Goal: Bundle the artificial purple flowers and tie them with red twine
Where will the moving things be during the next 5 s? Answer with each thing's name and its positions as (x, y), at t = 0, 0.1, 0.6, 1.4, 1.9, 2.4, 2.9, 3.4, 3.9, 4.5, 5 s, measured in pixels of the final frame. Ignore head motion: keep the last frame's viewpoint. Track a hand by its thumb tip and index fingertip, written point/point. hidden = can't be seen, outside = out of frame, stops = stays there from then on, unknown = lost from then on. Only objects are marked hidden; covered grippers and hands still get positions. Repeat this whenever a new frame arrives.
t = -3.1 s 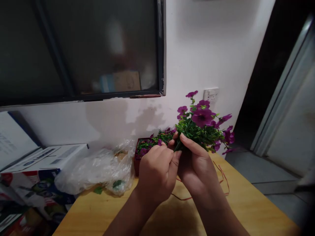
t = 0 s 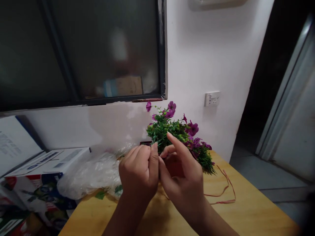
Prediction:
bunch of artificial purple flowers: (168, 128) (166, 125) (165, 116) (163, 112) (161, 111) (166, 111) (160, 112) (164, 115) (160, 117) (160, 119) (158, 116)
left hand: (154, 150)/(152, 165) (154, 149)/(153, 164) (148, 151)/(151, 163) (162, 144)/(164, 154) (161, 146)/(160, 163) (165, 149)/(169, 163) (165, 148)/(168, 164) (165, 148)/(161, 169) (164, 147)/(162, 167) (164, 148)/(163, 166) (163, 145)/(164, 163)
right hand: (161, 163)/(168, 135) (160, 162)/(167, 134) (160, 167)/(158, 142) (164, 156)/(163, 138) (165, 151)/(161, 139) (169, 148)/(170, 151) (168, 145)/(170, 142) (168, 145)/(170, 146) (166, 146)/(167, 145) (166, 144)/(169, 140) (167, 144)/(169, 139)

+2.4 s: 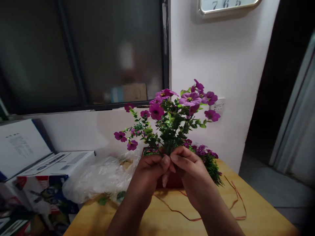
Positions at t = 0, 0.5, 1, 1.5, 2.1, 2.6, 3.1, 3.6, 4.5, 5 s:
bunch of artificial purple flowers: (170, 118) (164, 119) (168, 122) (164, 124) (163, 125) (162, 122) (162, 115) (160, 112) (166, 120) (168, 126)
left hand: (169, 156)/(173, 171) (169, 155)/(172, 172) (168, 155)/(164, 176) (167, 154)/(165, 174) (168, 154)/(166, 173) (167, 152)/(167, 170) (164, 151)/(165, 166) (166, 156)/(162, 167) (168, 152)/(168, 167) (167, 157)/(169, 168)
right hand: (173, 155)/(173, 159) (171, 152)/(173, 149) (171, 152)/(174, 153) (169, 153)/(171, 151) (169, 151)/(173, 147) (170, 151)/(173, 145) (172, 151)/(173, 149) (171, 150)/(170, 150) (184, 148)/(176, 145) (170, 150)/(170, 150)

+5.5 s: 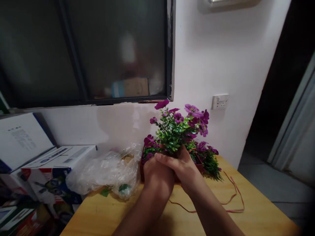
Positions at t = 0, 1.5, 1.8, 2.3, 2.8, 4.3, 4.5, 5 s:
bunch of artificial purple flowers: (175, 128) (170, 119) (169, 119) (167, 115) (167, 119) (167, 114) (166, 114) (170, 114)
left hand: (173, 164)/(176, 163) (171, 147)/(171, 162) (171, 146)/(173, 162) (171, 146)/(171, 162) (172, 145)/(174, 160) (172, 147)/(171, 160) stops
right hand: (159, 155)/(162, 142) (175, 143)/(179, 135) (178, 142)/(185, 137) (179, 141)/(187, 137) (178, 142)/(184, 137) (176, 141)/(178, 135) (175, 141)/(177, 135) (175, 143)/(174, 144)

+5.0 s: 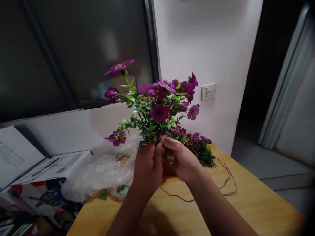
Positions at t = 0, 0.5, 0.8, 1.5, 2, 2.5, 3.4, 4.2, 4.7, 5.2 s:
bunch of artificial purple flowers: (155, 111) (153, 112) (151, 114) (150, 113) (151, 115) (163, 121) (195, 126) (186, 128) stops
left hand: (160, 146)/(160, 157) (159, 143)/(159, 158) (159, 142)/(159, 158) (162, 145)/(162, 159) (161, 145)/(160, 160) (157, 155)/(164, 153) (165, 156)/(167, 158) (176, 160)/(168, 165) (174, 158)/(169, 164) (173, 160)/(170, 156)
right hand: (162, 140)/(162, 141) (161, 140)/(163, 138) (162, 140)/(165, 138) (162, 141)/(164, 140) (162, 141)/(162, 142) (150, 148)/(154, 144) (174, 137)/(175, 136) (180, 134)/(177, 132) (181, 133)/(178, 132) (183, 133)/(179, 132)

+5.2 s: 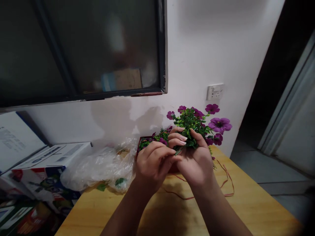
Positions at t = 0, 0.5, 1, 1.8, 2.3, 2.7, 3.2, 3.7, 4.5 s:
bunch of artificial purple flowers: (194, 126) (196, 125) (195, 124) (201, 124) (204, 125) (197, 123) (198, 121) (203, 123) (208, 123)
left hand: (176, 157)/(174, 153) (178, 162)/(174, 159) (177, 162)/(177, 165) (181, 157)/(174, 156) (173, 147)/(171, 161) (163, 143)/(164, 157) (166, 144)/(165, 158) (179, 149)/(180, 167) (174, 152)/(170, 161)
right hand: (188, 131)/(184, 130) (191, 132)/(184, 131) (190, 133)/(183, 131) (197, 134)/(194, 132) (193, 131)/(190, 128) (201, 131)/(186, 120) (200, 128)/(192, 127) (193, 129)/(193, 132) (199, 133)/(196, 127)

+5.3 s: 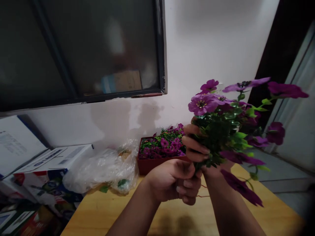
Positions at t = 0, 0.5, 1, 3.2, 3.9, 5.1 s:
bunch of artificial purple flowers: (226, 128) (215, 124) (197, 112) (208, 122) (203, 116) (212, 120)
left hand: (198, 171)/(198, 178) (197, 164)/(193, 171) (171, 145)/(169, 155) (174, 152)/(176, 157) (171, 146)/(171, 156) (171, 151)/(175, 159)

